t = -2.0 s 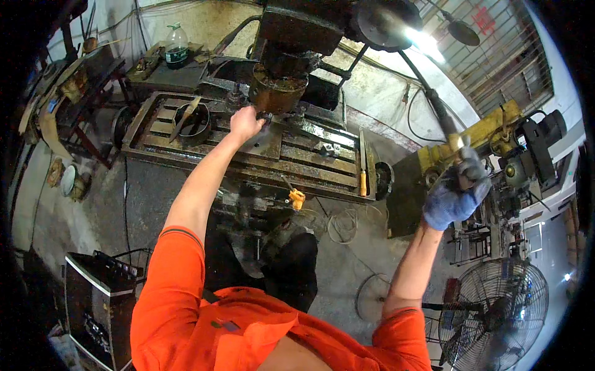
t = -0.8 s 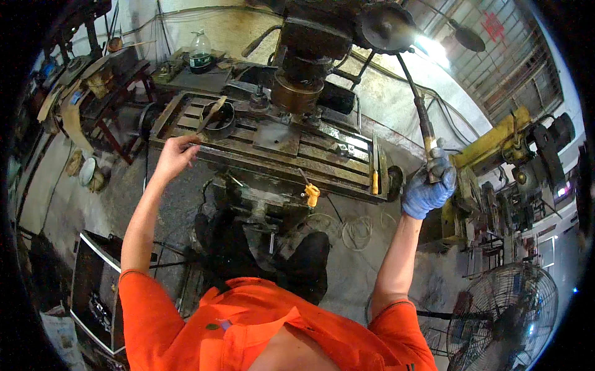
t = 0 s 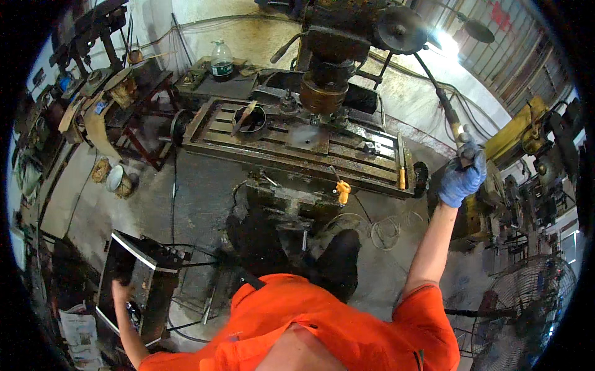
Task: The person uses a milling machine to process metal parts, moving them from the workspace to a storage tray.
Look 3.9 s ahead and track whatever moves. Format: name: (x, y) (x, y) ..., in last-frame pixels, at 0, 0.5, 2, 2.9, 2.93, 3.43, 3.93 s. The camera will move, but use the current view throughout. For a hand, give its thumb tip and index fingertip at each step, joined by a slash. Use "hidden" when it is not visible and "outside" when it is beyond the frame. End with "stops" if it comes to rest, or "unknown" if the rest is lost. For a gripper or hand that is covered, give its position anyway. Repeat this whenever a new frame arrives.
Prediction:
long feed lever with wrapped handle: (448, 110) (458, 107) (489, 51) stops
yellow air blow gun: (343, 189) (343, 189) (358, 178) (322, 194) (325, 199) (351, 169) (343, 187)
small metal block: hidden hidden (153, 188) (272, 166) (281, 164) (308, 128) (317, 121)
left hand: (130, 283)/(123, 278) (154, 307)/(149, 309) (161, 187)/(157, 191) (268, 165)/(267, 166) (276, 163)/(274, 165) (305, 134)/(306, 128) (313, 129)/(313, 125)
right hand: (481, 155)/(466, 150) (492, 145)/(481, 144) (345, 185)/(352, 183) (325, 213)/(340, 212) (327, 214)/(343, 213) (345, 182)/(347, 175) (360, 203)/(367, 199)

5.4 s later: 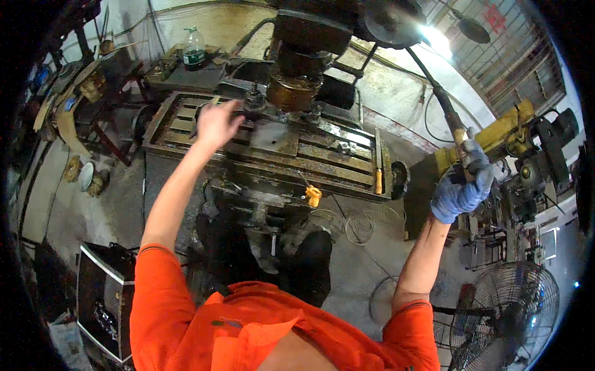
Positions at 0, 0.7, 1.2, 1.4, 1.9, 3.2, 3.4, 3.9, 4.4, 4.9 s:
long feed lever with wrapped handle: (449, 112) (454, 109) (453, 108) (453, 108) (446, 108) (427, 116) (434, 117) (448, 115) (465, 88) (480, 75)
wooden-handled oil brush: (210, 106) (204, 121) (183, 130) (175, 129) (263, 114) (238, 126) (258, 132) (273, 131) (278, 123) (243, 116)
left hand: (242, 119)/(236, 103) (190, 131)/(197, 121) (169, 141)/(180, 129) (164, 136)/(169, 125) (255, 118)/(255, 115) (222, 139)/(223, 132) (242, 143)/(243, 135) (255, 143)/(258, 133) (265, 137)/(267, 126) (230, 136)/(234, 122)
right hand: (485, 166)/(468, 163) (494, 168)/(477, 156) (493, 166)/(475, 157) (492, 164)/(474, 155) (487, 162)/(469, 167) (457, 177)/(441, 182) (467, 174)/(448, 177) (486, 169)/(467, 155) (524, 134)/(505, 119) (525, 133)/(523, 114)

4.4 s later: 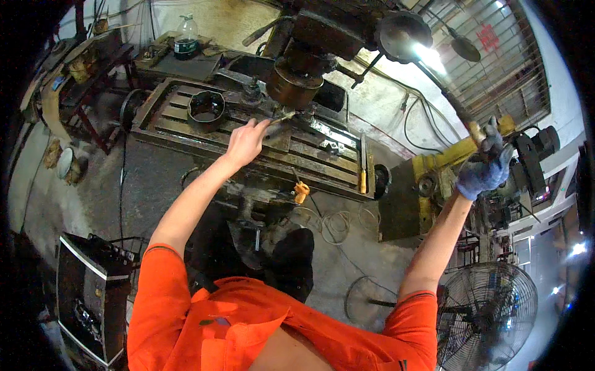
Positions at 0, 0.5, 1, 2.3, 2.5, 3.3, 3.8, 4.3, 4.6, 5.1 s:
long feed lever with wrapped handle: (458, 107) (474, 96) (497, 92) stops
yellow air blow gun: (301, 190) (301, 190) (301, 190) (268, 185) (263, 221) (219, 243) (229, 243) (243, 242) (241, 244) (238, 246)
wooden-handled oil brush: (279, 119) (247, 108) (203, 103) (202, 108) stops
left hand: (263, 132)/(266, 121) (229, 127)/(235, 113) (192, 122)/(194, 110) (160, 195)/(160, 181) (198, 191)/(201, 185) (106, 258)/(103, 246) (109, 310)/(107, 307) (102, 312)/(100, 310) (105, 325)/(102, 324) (82, 287)/(79, 279)
right hand: (507, 149)/(491, 135) (507, 148)/(507, 132) (310, 204)/(312, 200) (278, 200)/(290, 201) (271, 242)/(284, 237) (233, 263)/(242, 257) (238, 264)/(244, 255) (251, 262)/(253, 252) (249, 262)/(253, 256) (244, 264)/(250, 254)

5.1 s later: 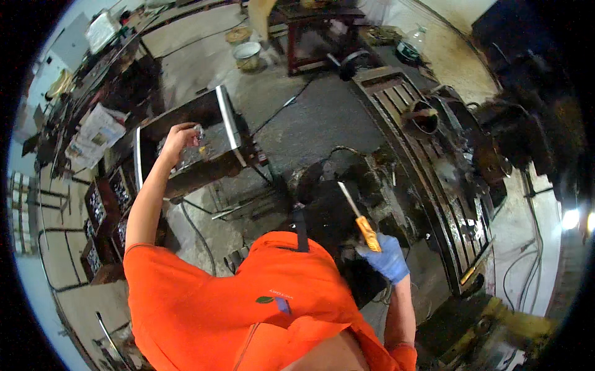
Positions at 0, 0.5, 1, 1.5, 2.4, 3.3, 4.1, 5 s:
long feed lever with wrapped handle: hidden hidden hidden hidden hidden (558, 272) (548, 273) (535, 266)
yellow air blow gun: (367, 232) (379, 219) (447, 233) (431, 238) stops
small metal block: (198, 134) (381, 163) (460, 173) (467, 170) (464, 166) (463, 166) (464, 167) (475, 178)
left hand: (196, 133)/(199, 127) (368, 158)/(367, 155) (446, 170)/(450, 165) (454, 170)/(457, 167) (456, 167)/(457, 152) (455, 166)/(453, 156) (450, 164)/(451, 157) (201, 132)/(200, 131)
right hand: (357, 248)/(365, 246) (376, 236)/(384, 245) (437, 235)/(440, 234) (428, 256)/(431, 258) unknown

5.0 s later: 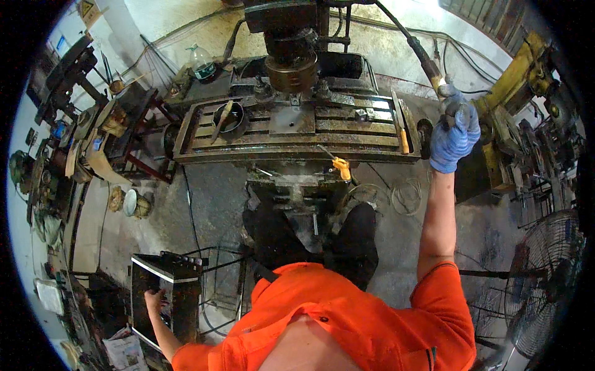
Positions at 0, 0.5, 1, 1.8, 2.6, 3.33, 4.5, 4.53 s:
long feed lever with wrapped handle: (426, 63) (423, 59) (433, 52) (469, 6) outside stops
yellow air blow gun: (340, 166) (340, 166) (340, 166) (340, 166) (339, 164) (307, 120) (338, 153) (335, 153)
small metal block: hidden hidden hidden hidden (115, 255) (167, 203) (277, 113) (277, 113)
left hand: (159, 292)/(158, 293) (173, 308)/(176, 309) (169, 315)/(175, 314) (165, 306)/(177, 301) (113, 258)/(114, 251) (174, 198)/(174, 196) (281, 120)/(281, 114) (280, 120)/(280, 114)
right hand: (461, 107)/(449, 107) (458, 101)/(447, 97) (475, 85)/(462, 79) (509, 16)/(508, 6) (330, 175)/(335, 172) (316, 133)/(327, 132) (335, 166)/(341, 158) (336, 164)/(346, 158)

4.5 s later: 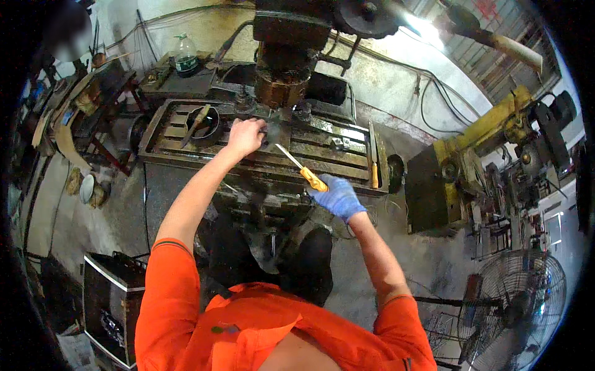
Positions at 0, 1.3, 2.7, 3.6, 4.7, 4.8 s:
long feed lever with wrapped handle: (486, 38) (486, 38) (435, 109) (439, 106) (457, 92) (478, 92)
yellow air blow gun: (311, 179) (310, 192) stops
small metal block: (264, 130) (274, 115) (276, 118) (276, 118) (276, 118) hidden
left hand: (261, 134)/(263, 128) (274, 120)/(263, 110) (159, 182)/(156, 168) (111, 317)/(103, 309) (127, 321)/(126, 321) (112, 307)/(112, 307)
right hand: (311, 190)/(320, 185) (415, 140)/(417, 128) (468, 163)/(451, 157) (446, 144)/(451, 141) (501, 135)/(488, 122) (512, 113)/(507, 103)

